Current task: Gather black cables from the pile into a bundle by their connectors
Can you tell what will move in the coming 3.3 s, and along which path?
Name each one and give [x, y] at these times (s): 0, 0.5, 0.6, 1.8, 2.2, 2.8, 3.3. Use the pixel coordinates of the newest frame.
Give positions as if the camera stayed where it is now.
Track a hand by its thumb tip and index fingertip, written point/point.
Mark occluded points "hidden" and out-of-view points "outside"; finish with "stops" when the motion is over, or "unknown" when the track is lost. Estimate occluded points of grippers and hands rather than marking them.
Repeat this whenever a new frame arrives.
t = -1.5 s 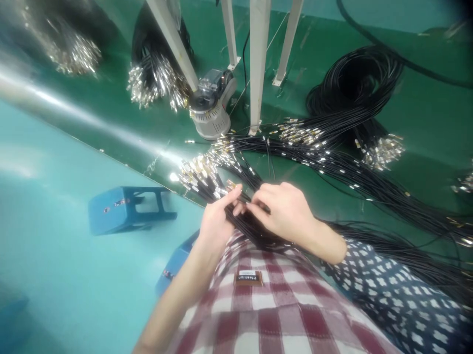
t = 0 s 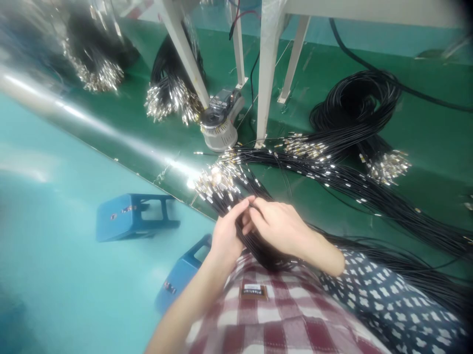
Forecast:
bundle of black cables with metal connectors: [230, 201] [230, 197] [229, 196] [233, 212] [234, 210] [239, 209] [232, 208]
left hand: [247, 201]/[252, 200] [249, 197]/[253, 205] [246, 196]/[250, 207] [260, 216]/[262, 214] [260, 215]/[265, 212] [267, 215]/[270, 210] [260, 211]/[262, 210]
right hand: [253, 210]/[255, 223] [254, 221]/[260, 229] [255, 226]/[261, 226] [308, 271]/[301, 280] [311, 254]/[299, 271] [299, 256]/[302, 280] [289, 246]/[299, 267]

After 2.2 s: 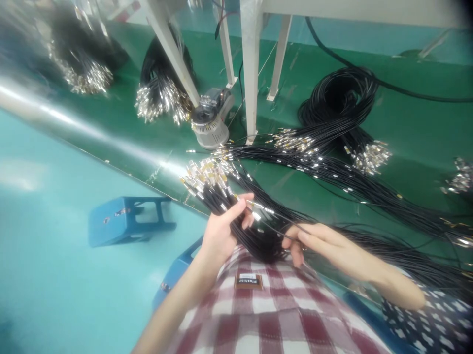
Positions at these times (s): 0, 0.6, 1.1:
right hand: [294, 234]/[286, 251] [283, 236]/[289, 259] [274, 228]/[285, 247]

